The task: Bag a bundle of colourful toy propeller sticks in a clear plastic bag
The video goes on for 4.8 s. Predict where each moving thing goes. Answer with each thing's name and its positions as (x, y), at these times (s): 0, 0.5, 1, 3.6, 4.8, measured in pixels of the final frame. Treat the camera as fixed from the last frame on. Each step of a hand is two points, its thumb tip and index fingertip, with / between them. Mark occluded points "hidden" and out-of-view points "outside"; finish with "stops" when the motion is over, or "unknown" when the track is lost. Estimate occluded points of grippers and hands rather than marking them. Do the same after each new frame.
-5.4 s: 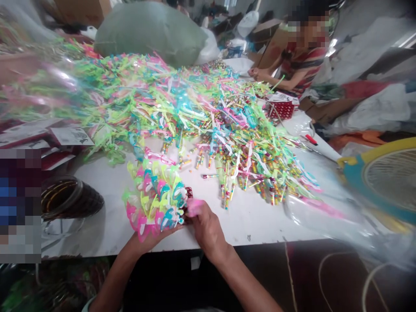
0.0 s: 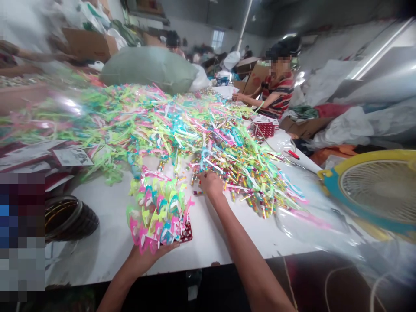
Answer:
blue toy propeller stick: (204, 161) (216, 200) (203, 224) hidden hidden
blue toy propeller stick: hidden hidden hidden (198, 221) (187, 223)
right hand: (200, 175)/(202, 181) (199, 214)/(198, 213) (189, 237)/(187, 236) (196, 230)/(191, 228) (199, 227)/(200, 229)

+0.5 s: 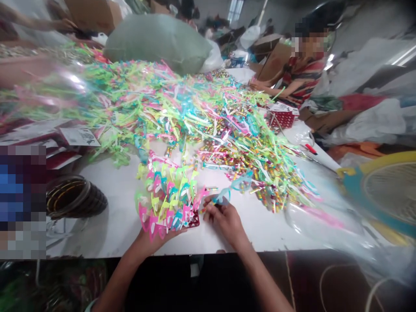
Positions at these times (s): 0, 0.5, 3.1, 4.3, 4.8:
blue toy propeller stick: (229, 190) (213, 214) hidden hidden hidden
blue toy propeller stick: hidden hidden (205, 209) (195, 210) (196, 210)
green toy propeller stick: hidden hidden hidden (217, 198) (207, 201)
right hand: (208, 203)/(207, 201) (197, 224)/(194, 223) (203, 217)/(198, 215) (207, 216)/(208, 217) (204, 220)/(199, 215)

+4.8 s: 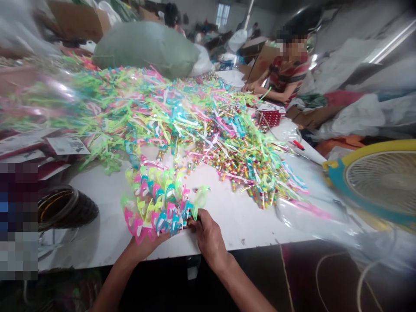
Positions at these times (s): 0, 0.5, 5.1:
bundle of colourful toy sticks in red holder: (157, 205) (158, 200) (168, 221)
green toy propeller stick: (199, 201) (185, 215) hidden
left hand: (175, 227)/(173, 211) (177, 229)/(175, 210) (280, 262)/(266, 251)
right hand: (196, 220)/(192, 215) (195, 225)/(189, 224) (329, 255)/(315, 246)

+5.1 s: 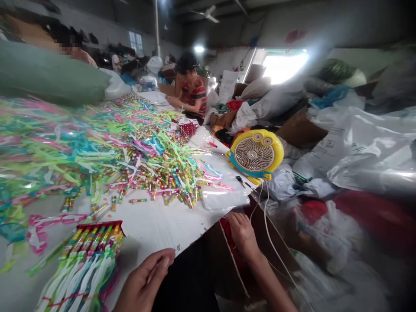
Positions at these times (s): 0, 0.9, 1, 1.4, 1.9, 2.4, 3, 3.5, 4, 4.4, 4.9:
bundle of colourful toy sticks in red holder: (83, 270) (83, 270) (83, 270) (83, 270) (83, 270) (83, 270) (83, 270) (83, 270) (69, 302) (104, 298) outside
clear plastic bag: (222, 196) (197, 231) (194, 233) (186, 231) (165, 271) (148, 263) (139, 213) (112, 194) (109, 212) (109, 231) (104, 249)
left hand: (177, 255)/(179, 250) (177, 233)/(175, 248) (172, 235)/(168, 252) (176, 231)/(173, 245) (129, 241)/(129, 231) (128, 202)/(132, 204) (90, 170)/(90, 177) (86, 197)/(85, 203) (62, 247)/(78, 237) (71, 266)/(85, 253) (76, 284)/(83, 280)
right hand: (231, 220)/(225, 218) (213, 192)/(211, 185) (215, 185)/(213, 180) (179, 254)/(183, 242) (158, 242)/(158, 246) (143, 235)/(148, 201) (153, 187)/(149, 191) (137, 198)/(131, 187) (131, 237)/(132, 214) (139, 230)/(134, 226) (129, 243)/(126, 248)

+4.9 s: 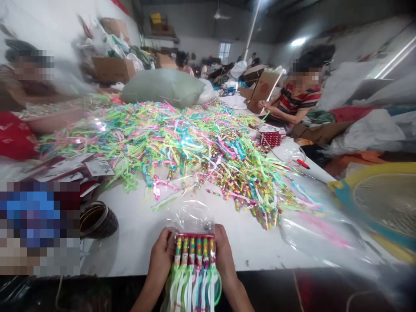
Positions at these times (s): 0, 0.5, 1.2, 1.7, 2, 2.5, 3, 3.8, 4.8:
bundle of colourful toy sticks in red holder: (194, 276) outside outside outside outside outside outside (187, 219) outside
clear plastic bag: (192, 221) (193, 238) (195, 241) (195, 250) (197, 252) (189, 260) (187, 306) (188, 210) outside
left hand: (177, 235)/(179, 234) (184, 263)/(184, 257) (165, 281)/(170, 274) outside (160, 296)/(160, 306) (166, 296)/(169, 303) outside (161, 219)/(161, 229) (12, 281)/outside
right hand: (212, 229)/(206, 230) (214, 244)/(211, 250) (222, 288)/(217, 277) outside (217, 301)/(211, 291) (212, 298)/(204, 294) outside (214, 204)/(210, 200) unknown

